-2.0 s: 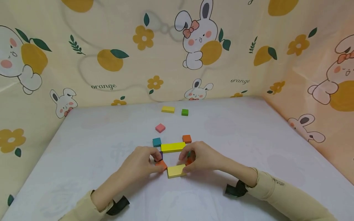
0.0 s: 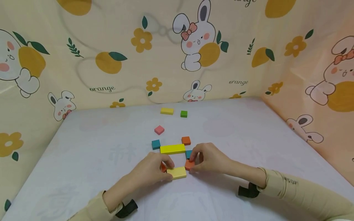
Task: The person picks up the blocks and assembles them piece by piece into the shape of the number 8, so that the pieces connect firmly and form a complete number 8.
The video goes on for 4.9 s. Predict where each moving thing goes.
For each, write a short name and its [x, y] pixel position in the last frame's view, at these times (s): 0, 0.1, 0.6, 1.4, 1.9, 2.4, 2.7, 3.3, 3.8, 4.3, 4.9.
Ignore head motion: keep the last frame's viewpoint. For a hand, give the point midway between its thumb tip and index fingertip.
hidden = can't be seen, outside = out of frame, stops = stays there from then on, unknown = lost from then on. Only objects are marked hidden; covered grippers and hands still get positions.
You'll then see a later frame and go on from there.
left hand: [177, 174] [177, 173] [178, 174] [178, 173] [178, 167] [163, 143] [159, 131] [158, 125] [162, 126] [163, 128] [161, 131]
right hand: [193, 166] [193, 163] [191, 137] [191, 138] stops

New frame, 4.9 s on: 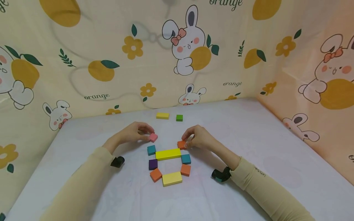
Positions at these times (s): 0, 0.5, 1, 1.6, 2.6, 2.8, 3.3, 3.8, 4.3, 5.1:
left hand: [156, 135] [155, 139] [156, 140] [157, 140] [152, 136] [151, 142] [153, 146] [154, 149] stops
right hand: [187, 143] [187, 143] [187, 143] [187, 143] [187, 144] [187, 144] [187, 143] [187, 143] [187, 144] [189, 126]

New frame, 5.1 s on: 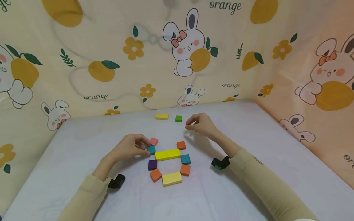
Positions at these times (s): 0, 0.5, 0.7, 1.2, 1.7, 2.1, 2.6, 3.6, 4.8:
green square block: [179, 118] [179, 118] [179, 118] [178, 119] [178, 119] [178, 119] [179, 119] [174, 136] [175, 138]
right hand: [189, 126] [185, 115] [185, 116] [183, 118] [184, 118] [184, 118] [183, 119] [179, 135] [180, 136]

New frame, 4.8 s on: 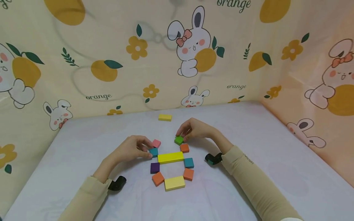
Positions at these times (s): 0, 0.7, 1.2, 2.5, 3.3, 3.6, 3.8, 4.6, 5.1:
pale yellow rectangular block: [165, 117] [165, 117] [165, 117] [165, 117] [165, 117] [166, 118] [167, 118] [166, 133] [167, 136]
right hand: [183, 138] [183, 137] [182, 125] [172, 116] [172, 117] [173, 117] [173, 117] [174, 132] [174, 133]

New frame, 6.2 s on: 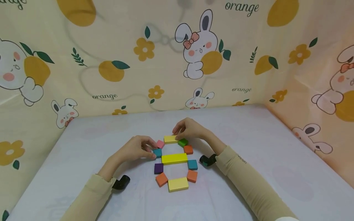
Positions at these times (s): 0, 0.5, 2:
right hand: [178, 136] [178, 133] [187, 139]

